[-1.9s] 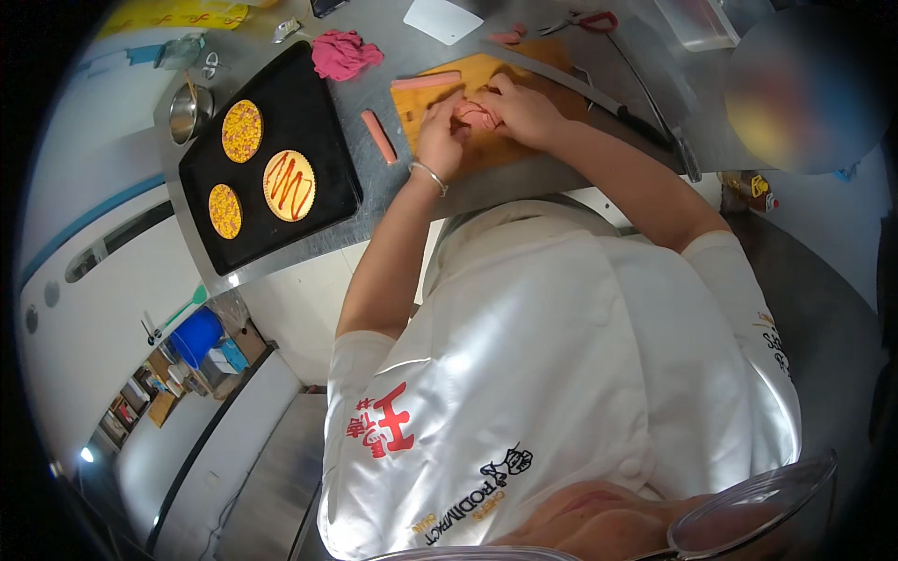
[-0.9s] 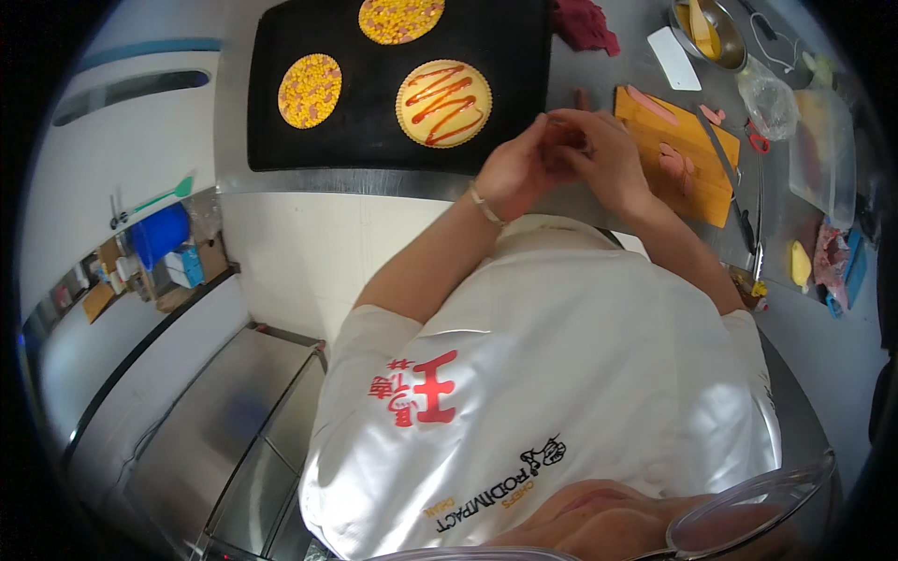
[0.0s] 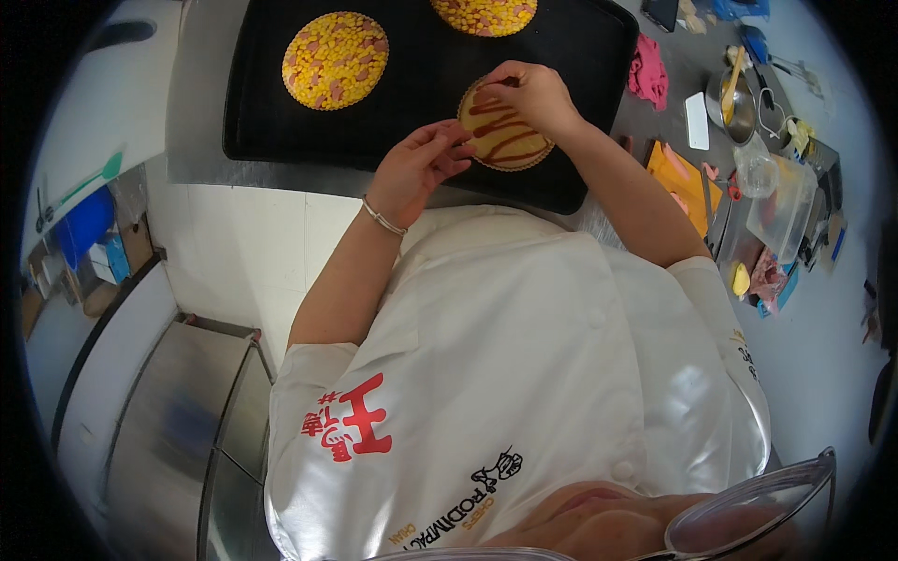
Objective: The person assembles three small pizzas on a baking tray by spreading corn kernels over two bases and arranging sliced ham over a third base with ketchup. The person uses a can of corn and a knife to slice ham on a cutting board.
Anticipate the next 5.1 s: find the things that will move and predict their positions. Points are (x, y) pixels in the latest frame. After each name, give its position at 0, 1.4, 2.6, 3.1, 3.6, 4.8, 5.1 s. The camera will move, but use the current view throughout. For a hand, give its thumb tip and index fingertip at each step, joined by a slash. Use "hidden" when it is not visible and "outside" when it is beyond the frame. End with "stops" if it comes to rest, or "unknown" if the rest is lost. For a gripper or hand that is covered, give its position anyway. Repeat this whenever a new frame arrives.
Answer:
bunch of pink ham slices: (452, 146) (455, 137) (480, 135) (467, 129) (467, 128) (473, 137) (488, 143)
left hand: (446, 130)/(458, 122) (451, 122)/(456, 111) (470, 127)/(476, 123) (458, 120)/(463, 119) (461, 121)/(459, 121) (475, 134)/(472, 128) (483, 137)/(481, 134)
right hand: (486, 88)/(485, 86) (507, 78)/(509, 71) (510, 116)/(508, 100) (541, 85)/(538, 78) (531, 84)/(535, 78) (545, 109)/(549, 103) (512, 145)/(512, 136)

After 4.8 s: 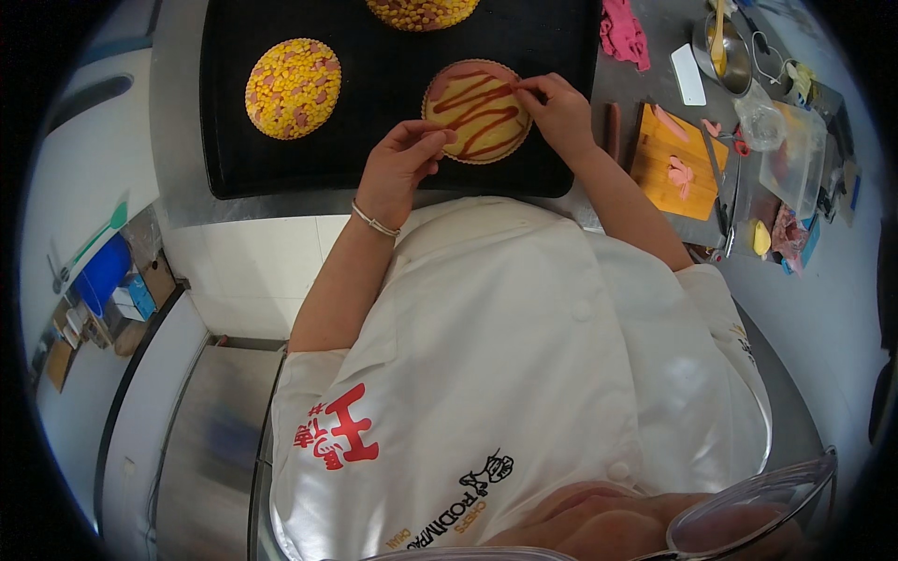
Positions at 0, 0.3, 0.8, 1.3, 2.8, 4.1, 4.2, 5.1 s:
bunch of pink ham slices: (439, 137) (456, 140) (458, 152) (456, 149) (457, 151) hidden hidden hidden
left hand: (441, 134)/(438, 127) (449, 135)/(449, 131) (457, 146)/(460, 139) (449, 144)/(451, 135) (456, 158)/(456, 141) (401, 119)/(424, 103) (394, 116)/(417, 99) (441, 149)/(459, 134)
right hand: (517, 90)/(521, 84) (481, 137)/(481, 127) (540, 119)/(540, 113) (528, 123)/(524, 114) (521, 125)/(524, 111) (647, 75)/(655, 69) (713, 117)/(717, 112) (661, 166)/(666, 161)

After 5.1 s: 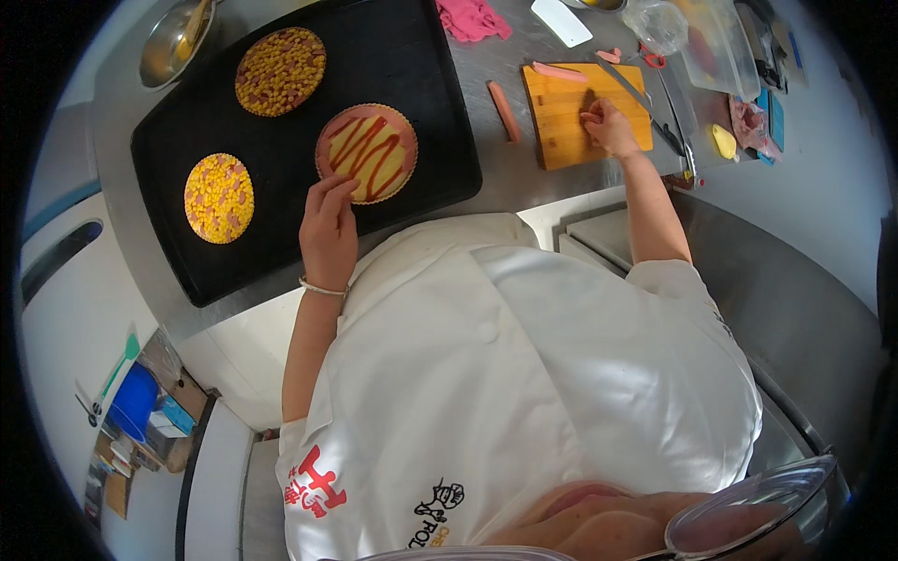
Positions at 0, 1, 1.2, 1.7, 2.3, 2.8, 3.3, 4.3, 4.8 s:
bunch of pink ham slices: (595, 119) (355, 225) (352, 227) (332, 247) (332, 238) (357, 228) (342, 229) (360, 226) (353, 226)
left hand: (345, 201)/(352, 182) (329, 209)/(361, 199) (327, 212)/(358, 203) (313, 236)/(327, 221) (317, 238)/(322, 225) (348, 228)/(350, 216) (327, 232)/(328, 219) (346, 225)/(347, 218) (336, 229)/(335, 222)
right hand: (583, 118)/(587, 111) (366, 225)/(359, 218) (366, 230)/(358, 225) (351, 177)/(356, 171) (345, 176)/(346, 168) (381, 213)/(383, 204) (363, 191)/(374, 182) (399, 191)/(399, 181) (396, 182)/(395, 176)

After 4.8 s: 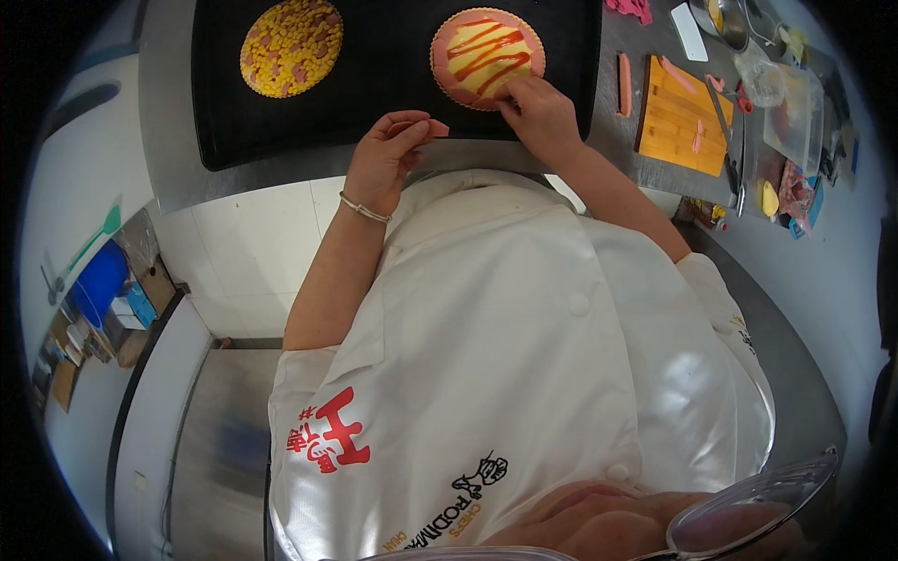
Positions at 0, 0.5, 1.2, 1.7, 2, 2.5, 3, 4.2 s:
bunch of pink ham slices: (434, 129) (459, 144) (439, 134) (475, 124) (456, 109) (463, 100) hidden hidden
left hand: (424, 122)/(422, 115) (460, 143)/(463, 133) (439, 127)/(436, 112) (470, 118)/(478, 111) (448, 103)/(460, 97) (459, 100)/(457, 94) (453, 93)/(463, 79) (479, 101)/(481, 87)
right hand: (500, 101)/(504, 94) (490, 139)/(488, 132) (515, 92)/(521, 81) (511, 119)/(506, 113) (527, 75)/(521, 73) (523, 69)/(525, 56) (546, 53)/(535, 50) (499, 73)/(496, 67)

